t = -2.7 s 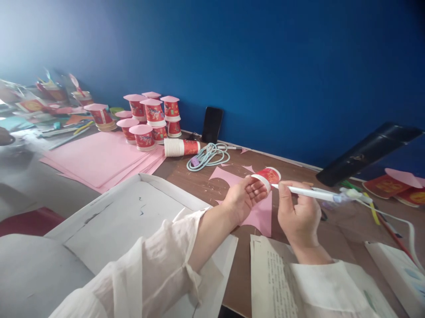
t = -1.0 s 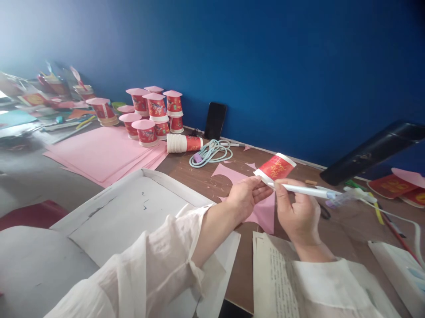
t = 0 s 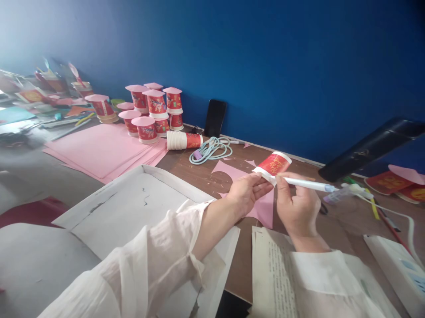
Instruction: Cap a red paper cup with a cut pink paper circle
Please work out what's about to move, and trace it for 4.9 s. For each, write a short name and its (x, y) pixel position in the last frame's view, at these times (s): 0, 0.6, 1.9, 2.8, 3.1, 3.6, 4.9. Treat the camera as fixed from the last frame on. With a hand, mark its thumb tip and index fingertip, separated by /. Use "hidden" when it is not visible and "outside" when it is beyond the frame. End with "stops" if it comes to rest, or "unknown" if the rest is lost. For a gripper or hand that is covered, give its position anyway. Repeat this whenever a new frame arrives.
red paper cup: (273, 167) (281, 171) (270, 164) (266, 165) (268, 166) (269, 166) (272, 168)
left hand: (260, 174)/(266, 172) (263, 177)/(266, 176) (273, 175)/(270, 179) (270, 174)/(270, 179) (271, 174)/(270, 179) (270, 175)/(271, 178) (264, 176)/(270, 177)
right hand: (276, 179)/(276, 176) (291, 172)/(297, 170) (280, 179)/(278, 174) (278, 179)/(275, 176) (280, 178)/(277, 176) (283, 177)/(280, 177) (284, 177)/(281, 177)

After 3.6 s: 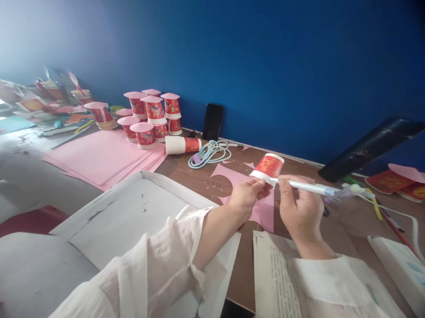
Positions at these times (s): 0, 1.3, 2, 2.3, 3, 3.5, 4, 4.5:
red paper cup: (268, 169) (270, 170) (270, 171) (270, 170) (267, 170) (279, 168) (285, 177) (271, 167)
white glue pen with pale blue end: (305, 186) (305, 185) (302, 185) (308, 184) (318, 186) (324, 188) (312, 189) (316, 188)
left hand: (268, 177)/(270, 181) (263, 179)/(269, 180) (266, 178)/(268, 181) (263, 179)/(269, 180) (259, 177)/(264, 178) (263, 177)/(265, 179) (280, 188)/(282, 189) (266, 180)/(270, 181)
right hand: (282, 180)/(278, 179) (282, 180)/(280, 180) (282, 181)/(279, 180) (286, 181)/(282, 180) (296, 180)/(290, 179) (314, 176)/(309, 172) (297, 174)/(290, 175) (294, 180)/(291, 172)

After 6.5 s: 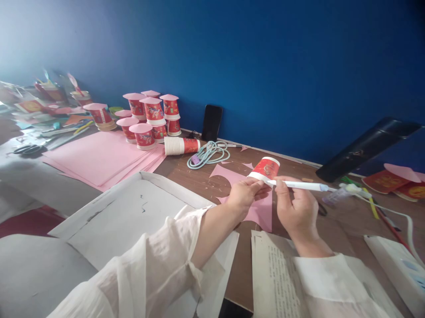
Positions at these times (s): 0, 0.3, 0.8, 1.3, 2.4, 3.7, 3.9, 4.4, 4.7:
white glue pen with pale blue end: (299, 185) (303, 185) (309, 186) (307, 185) (310, 190) (298, 186) (299, 186) (314, 188) (303, 186)
left hand: (266, 180)/(269, 182) (265, 179)/(268, 182) (267, 180)/(272, 182) (265, 181)/(270, 184) (266, 181)/(272, 182) (268, 188)/(274, 186) (269, 189)/(274, 188) (271, 179)/(272, 182) (272, 180)/(272, 183)
right hand: (281, 182)/(276, 179) (282, 182)/(278, 179) (288, 182)/(282, 178) (285, 182)/(281, 180) (298, 175)/(300, 173) (275, 182)/(272, 178) (275, 182)/(273, 177) (291, 181)/(287, 177) (280, 181)/(279, 179)

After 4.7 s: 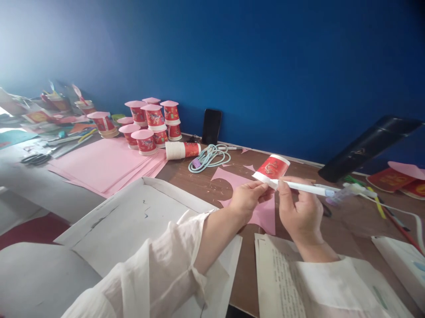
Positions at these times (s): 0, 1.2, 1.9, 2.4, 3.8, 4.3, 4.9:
white glue pen with pale blue end: (304, 187) (304, 187) (310, 192) hidden (302, 185) (318, 188) (310, 187)
left hand: (273, 182)/(273, 185) (270, 182)/(271, 184) (269, 183)/(271, 185) (268, 185)/(274, 186) (269, 182)/(270, 185) (264, 181)/(268, 182) (265, 182)/(269, 183)
right hand: (281, 183)/(280, 180) (283, 183)/(281, 182) (297, 173)/(291, 180) unknown

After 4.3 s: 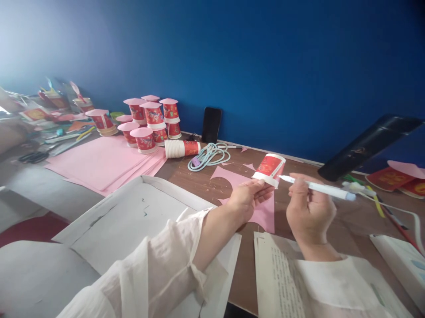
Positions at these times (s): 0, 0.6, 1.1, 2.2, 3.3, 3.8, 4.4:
red paper cup: (269, 170) (270, 169) (268, 171) (295, 178) (284, 181) (289, 181) (279, 173)
white glue pen with pale blue end: (318, 186) (309, 186) (302, 185) hidden hidden hidden hidden
left hand: (263, 179)/(268, 180) (264, 180)/(268, 181) (270, 183)/(272, 184) (292, 204)/(300, 200) (284, 194)/(289, 206) (295, 192)/(297, 198) (282, 184)/(284, 192)
right hand: (300, 179)/(290, 176) (292, 181)/(283, 178) (283, 181)/(277, 179) (322, 171)/(298, 166) (309, 176)/(293, 174) (313, 174)/(290, 171) (305, 172)/(288, 169)

